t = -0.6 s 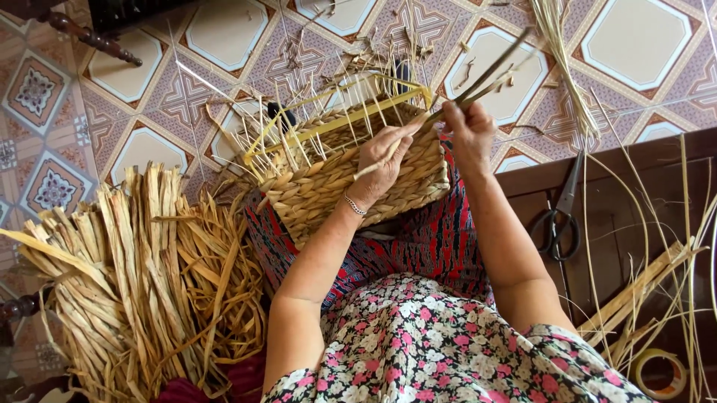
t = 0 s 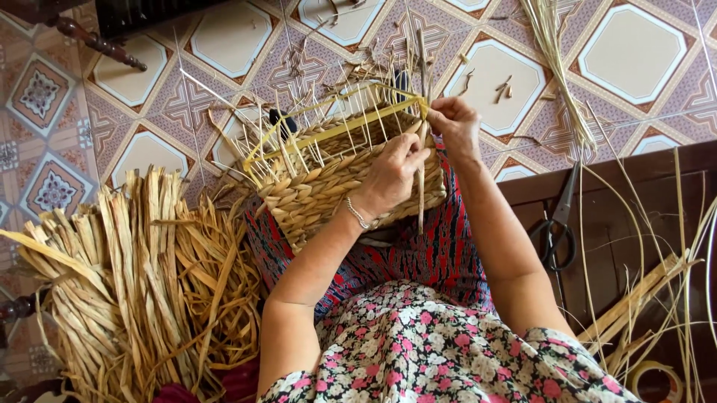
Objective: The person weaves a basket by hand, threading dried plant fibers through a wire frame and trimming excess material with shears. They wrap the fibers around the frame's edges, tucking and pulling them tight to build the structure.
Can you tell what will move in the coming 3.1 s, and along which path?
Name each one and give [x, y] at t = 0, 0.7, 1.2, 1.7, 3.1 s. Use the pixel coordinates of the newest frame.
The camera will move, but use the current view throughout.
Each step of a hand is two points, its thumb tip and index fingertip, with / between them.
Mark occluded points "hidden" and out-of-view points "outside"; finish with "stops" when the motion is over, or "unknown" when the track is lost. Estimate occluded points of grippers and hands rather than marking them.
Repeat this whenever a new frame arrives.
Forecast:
dried plant fiber strand: [422, 151] [419, 172] [423, 180] [423, 194] [414, 172]
left hand: [420, 158]/[428, 149] [416, 113]/[411, 96] [424, 154]/[425, 151] [424, 148]/[419, 130] [383, 141]/[389, 137]
right hand: [429, 109]/[432, 106] [432, 113]/[418, 118] [418, 121]/[427, 122] [406, 170]/[405, 164] [416, 145]/[408, 129]

